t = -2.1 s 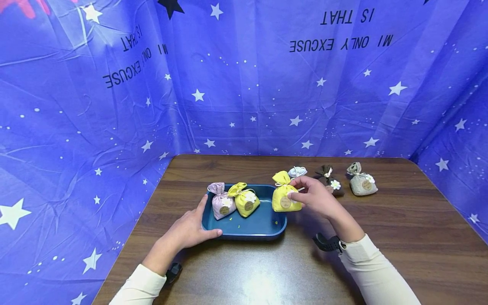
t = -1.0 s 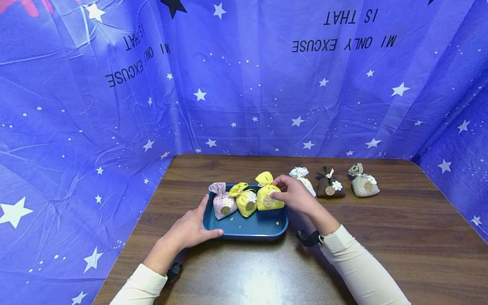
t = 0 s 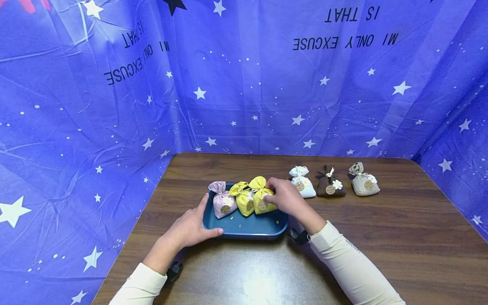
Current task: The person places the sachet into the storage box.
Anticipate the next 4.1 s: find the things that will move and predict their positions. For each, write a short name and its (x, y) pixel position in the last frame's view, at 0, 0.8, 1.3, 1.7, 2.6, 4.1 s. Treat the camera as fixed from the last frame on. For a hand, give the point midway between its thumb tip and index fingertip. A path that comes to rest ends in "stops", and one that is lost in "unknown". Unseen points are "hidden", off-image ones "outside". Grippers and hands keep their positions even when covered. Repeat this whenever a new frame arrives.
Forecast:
right hand: (266, 196) (286, 188) (331, 181) (358, 179) (373, 176) (369, 180)

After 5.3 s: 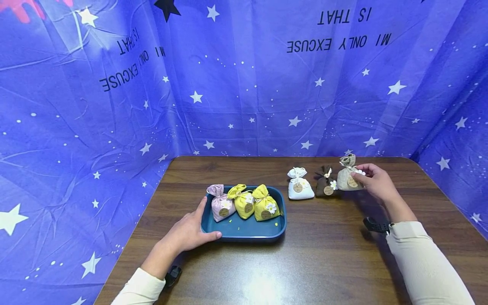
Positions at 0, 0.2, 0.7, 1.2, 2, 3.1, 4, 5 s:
gray-beige sachet: (349, 176) (344, 177) (333, 180) (322, 182) (297, 190) (266, 204) (239, 212) (221, 219)
right hand: (356, 172) (352, 172) (340, 174) (328, 176) (302, 184) (269, 196) (241, 207) (224, 216)

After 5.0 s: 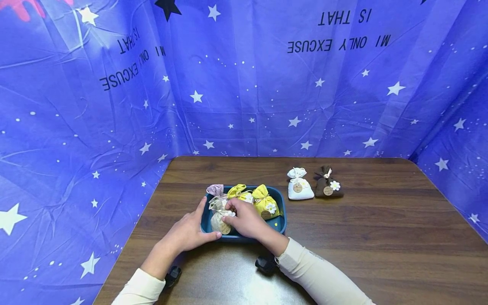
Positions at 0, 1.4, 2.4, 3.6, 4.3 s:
right hand: (224, 216) (241, 201) (314, 181) (332, 180) (331, 183)

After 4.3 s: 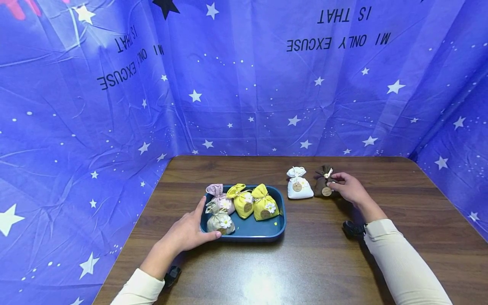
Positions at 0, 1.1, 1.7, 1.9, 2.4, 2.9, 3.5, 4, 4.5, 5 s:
dark brown sachet: (325, 186) (327, 185) (321, 183) (318, 184) (307, 185) (294, 187) (276, 195) (265, 204) (253, 212) (242, 219)
right hand: (330, 182) (334, 181) (329, 181) (326, 181) (315, 183) (301, 185) (282, 191) (269, 200) (256, 208) (245, 216)

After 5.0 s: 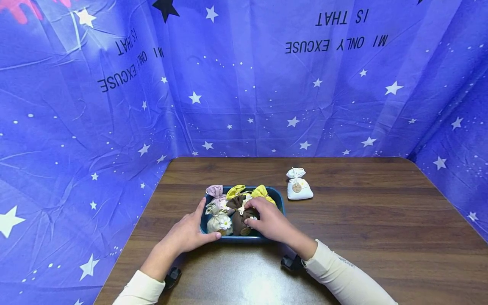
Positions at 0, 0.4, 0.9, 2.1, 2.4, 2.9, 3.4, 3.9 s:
right hand: (245, 217) (241, 220) (243, 221) (301, 182) (307, 180) (303, 181) stops

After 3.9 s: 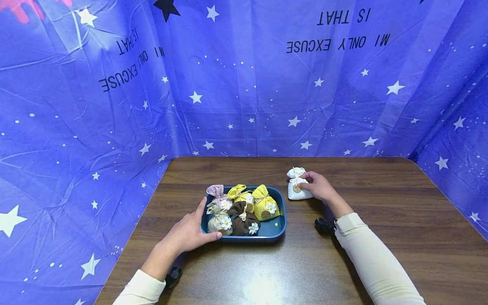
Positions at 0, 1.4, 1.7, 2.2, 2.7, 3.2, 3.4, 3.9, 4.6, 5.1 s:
white sachet: (299, 186) (299, 186) (298, 187) (295, 187) (284, 194) (271, 203) (267, 205) (262, 210) (261, 217) (266, 221)
right hand: (301, 183) (302, 181) (301, 182) (298, 182) (286, 189) (272, 197) (268, 199) (262, 205) (262, 212) (285, 204)

